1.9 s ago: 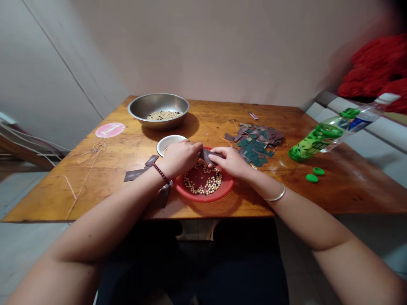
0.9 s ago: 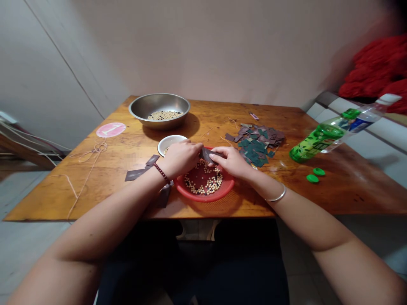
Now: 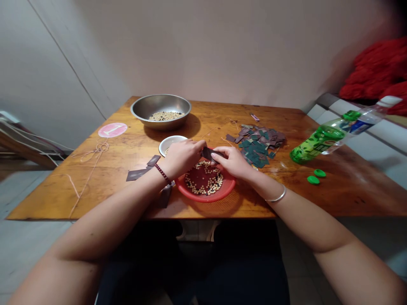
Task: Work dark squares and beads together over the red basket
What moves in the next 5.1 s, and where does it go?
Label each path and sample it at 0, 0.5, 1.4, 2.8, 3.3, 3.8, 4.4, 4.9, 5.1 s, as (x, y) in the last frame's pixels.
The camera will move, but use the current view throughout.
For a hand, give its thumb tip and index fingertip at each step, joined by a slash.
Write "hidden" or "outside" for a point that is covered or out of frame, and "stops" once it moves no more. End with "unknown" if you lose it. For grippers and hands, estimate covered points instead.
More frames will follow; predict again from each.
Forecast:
dark sandpaper square: (208, 153) (209, 153) (208, 154) (211, 149) (226, 138) (212, 155) (212, 156) (214, 153) (213, 153)
left hand: (200, 152)/(201, 150) (172, 144)/(172, 145) (178, 147)/(175, 149) (179, 143)/(174, 145) (182, 151)/(179, 152) (209, 152)/(209, 151) (207, 151)/(212, 149) (208, 153)/(214, 146) (209, 151)/(211, 135)
right hand: (211, 156)/(208, 159) (211, 155)/(207, 156) (211, 155)/(207, 158) (214, 149)/(212, 152) (227, 139)/(224, 142) (212, 155)/(207, 154) stops

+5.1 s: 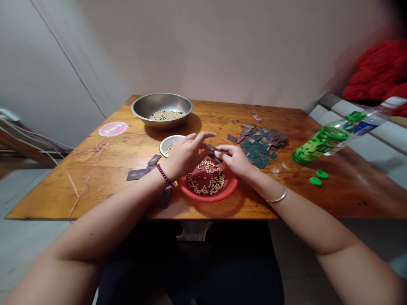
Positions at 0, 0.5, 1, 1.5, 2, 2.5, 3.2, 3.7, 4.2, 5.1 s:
left hand: (211, 151)/(213, 135) (211, 153)/(215, 139) (208, 151)/(206, 142) (208, 151)/(205, 145) (208, 152)/(206, 147) (208, 152)/(206, 149) (209, 152)/(208, 147) stops

